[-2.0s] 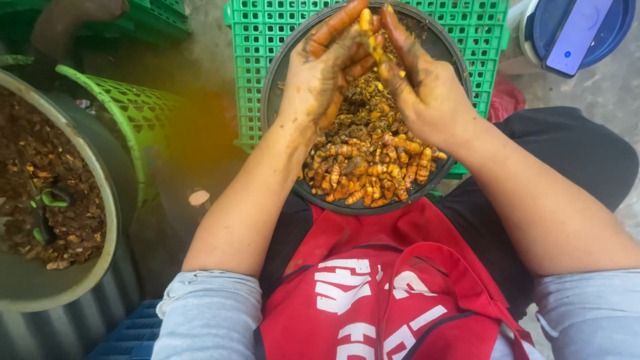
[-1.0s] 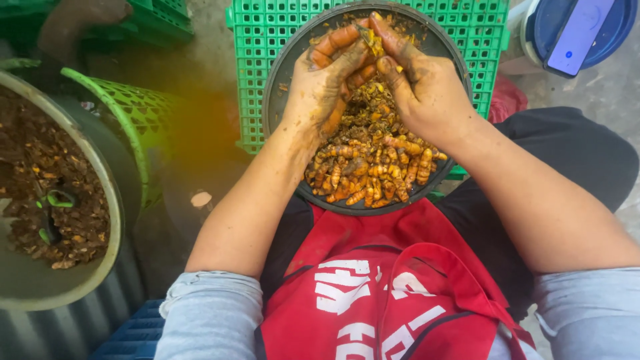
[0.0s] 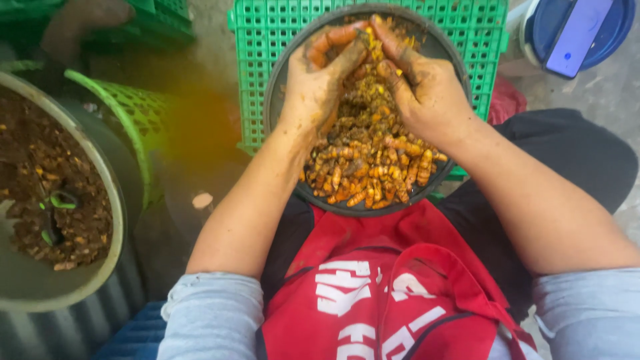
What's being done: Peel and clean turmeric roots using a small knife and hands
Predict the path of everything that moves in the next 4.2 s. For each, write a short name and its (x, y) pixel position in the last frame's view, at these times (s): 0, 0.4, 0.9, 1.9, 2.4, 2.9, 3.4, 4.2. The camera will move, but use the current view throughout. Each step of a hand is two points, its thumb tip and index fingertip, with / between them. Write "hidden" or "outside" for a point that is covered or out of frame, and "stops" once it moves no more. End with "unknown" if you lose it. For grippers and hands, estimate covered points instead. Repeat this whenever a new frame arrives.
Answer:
small paring knife: (385, 38) (386, 35) (376, 62) (380, 61) (378, 62) (375, 63) hidden hidden
left hand: (362, 46)/(360, 30) (357, 43)/(362, 21) (358, 60)/(364, 26) (368, 59)/(372, 38) (367, 62)/(367, 44) (362, 55)/(368, 28) (366, 61)/(372, 33) (366, 60)/(372, 36)
right hand: (383, 67)/(376, 21) (390, 52)/(378, 21) (380, 79)/(377, 24) (380, 73)/(380, 17) (387, 61)/(379, 16) (378, 75)/(378, 15) (382, 71)/(379, 19) (386, 66)/(378, 19)

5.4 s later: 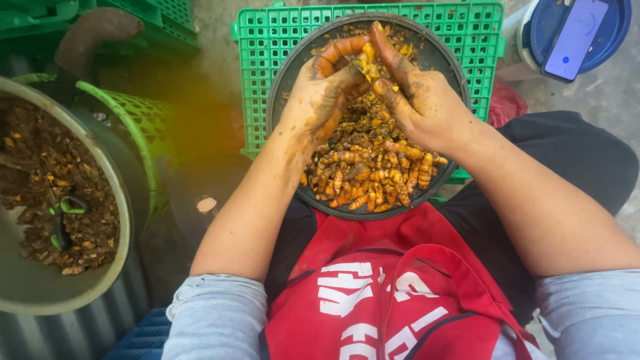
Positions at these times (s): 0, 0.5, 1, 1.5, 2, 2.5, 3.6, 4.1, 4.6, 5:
small paring knife: (372, 76) (374, 73) (373, 72) (387, 99) (398, 118) (407, 113) (434, 82) (434, 94) (432, 88) (423, 93)
elongated turmeric root: hidden hidden hidden hidden hidden hidden hidden hidden (334, 92) (346, 85)
left hand: (364, 66)/(366, 45) (359, 69)/(369, 40) (357, 66)/(364, 40) (360, 65)/(365, 44) (338, 142)/(340, 139) (376, 75)/(376, 41) (358, 112)/(328, 64) (343, 102)/(379, 84) (327, 71)/(324, 48) (338, 102)/(334, 69)
right hand: (381, 84)/(377, 29) (382, 85)/(380, 29) (380, 86)/(375, 33) (392, 63)/(381, 19) (408, 140)/(391, 116) (412, 135)/(402, 107) (448, 111)/(442, 36) (460, 109)/(436, 87) (461, 106)/(429, 76) (445, 101)/(408, 87)

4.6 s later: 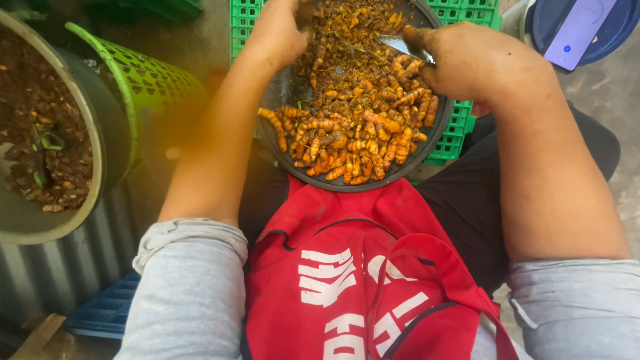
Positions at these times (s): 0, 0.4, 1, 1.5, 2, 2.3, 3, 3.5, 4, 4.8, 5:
small paring knife: (403, 46) (399, 56) outside (355, 18) (361, 30) (364, 22) (365, 5) (362, 16) (355, 28) (353, 44) (360, 32)
elongated turmeric root: (319, 55) (328, 46) (347, 27) (340, 22) (349, 12) (351, 17) (354, 25) (353, 30) (351, 20) (353, 21) (352, 15)
left hand: (312, 31)/(311, 7) (320, 64)/(319, 29) (337, 27)/(345, 2) (339, 22)/outside (338, 15)/outside (341, 17)/outside (343, 16)/outside (345, 17)/outside (343, 19)/outside (343, 12)/outside (342, 9)/outside
right hand: (428, 64)/(404, 36) (419, 63)/(387, 50) (368, 37)/(393, 26) (348, 50)/(385, 33) (358, 51)/(392, 38) (353, 52)/(389, 37) (342, 67)/(375, 3) (339, 69)/(381, 29) (345, 59)/(381, 41) (342, 61)/(379, 52) (343, 61)/(382, 40)

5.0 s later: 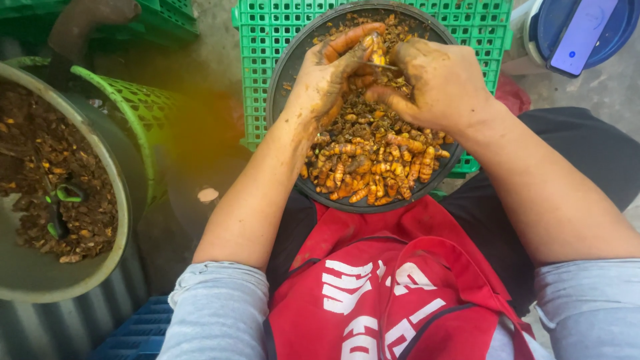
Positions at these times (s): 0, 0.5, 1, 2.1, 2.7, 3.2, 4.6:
small paring knife: (384, 67) (395, 58) (393, 62) (381, 48) (384, 45) (387, 44) (398, 12)
elongated turmeric root: (376, 51) (370, 61) (374, 60) (377, 36) (379, 41) (380, 43) (388, 47)
left hand: (369, 49)/(379, 29) (368, 48)/(379, 29) (370, 51)/(381, 31) (369, 52)/(372, 18) (371, 61)/(374, 23) (372, 64)/(377, 23) (379, 68)/(385, 31)
right hand: (368, 95)/(407, 73) (366, 101)/(408, 68) (362, 100)/(404, 74) (389, 61)/(395, 3) (395, 62)/(396, 6) (397, 57)/(399, 4) (402, 32)/outside

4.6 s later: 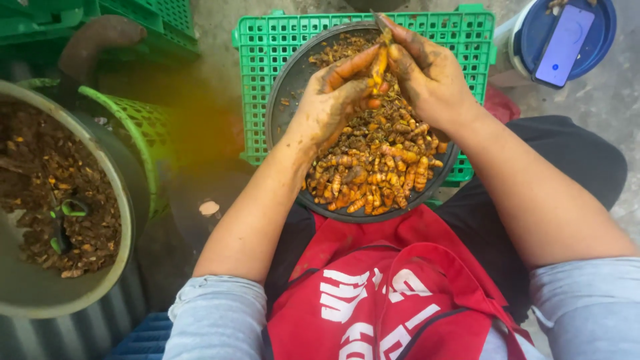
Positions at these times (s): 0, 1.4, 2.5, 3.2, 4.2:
small paring knife: (387, 34) (377, 68) (378, 49) (371, 70) (373, 62)
elongated turmeric root: (379, 65) (371, 53) (366, 61) (368, 55) (372, 58)
left hand: (371, 85)/(376, 50) (367, 76)/(372, 51) (363, 74)/(364, 52) stops
right hand: (391, 52)/(383, 20) (380, 80)/(384, 15) (384, 65)/(377, 17) (374, 80)/(379, 14) (381, 73)/(385, 13)

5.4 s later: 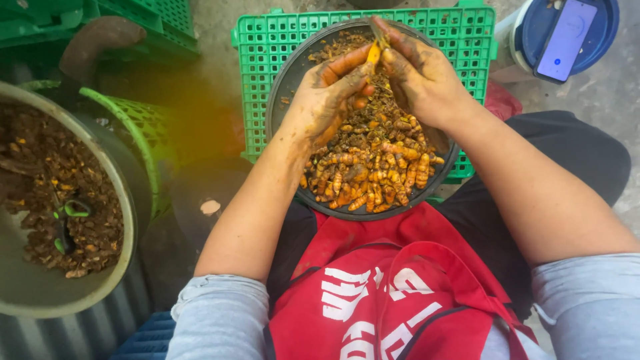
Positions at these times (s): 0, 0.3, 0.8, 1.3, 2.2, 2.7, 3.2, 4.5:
small paring knife: (382, 39) (369, 67) (374, 60) (380, 41) (381, 36) (381, 43) (372, 60) (369, 60)
elongated turmeric root: (373, 57) (368, 52) (371, 48) (368, 58) (371, 54) (367, 50) (370, 47) (367, 43)
left hand: (365, 72)/(371, 51) (360, 67)/(368, 46) (365, 76)/(369, 49) (364, 75)/(366, 45) (365, 77)/(372, 47) (359, 74)/(364, 45) (362, 73)/(366, 57) (355, 71)/(359, 61)
right hand: (385, 55)/(378, 21) (375, 78)/(384, 12) (381, 69)/(383, 11) (386, 57)/(378, 17) (386, 52)/(374, 17) (385, 57)/(379, 10) (377, 71)/(382, 14) (379, 73)/(380, 15)

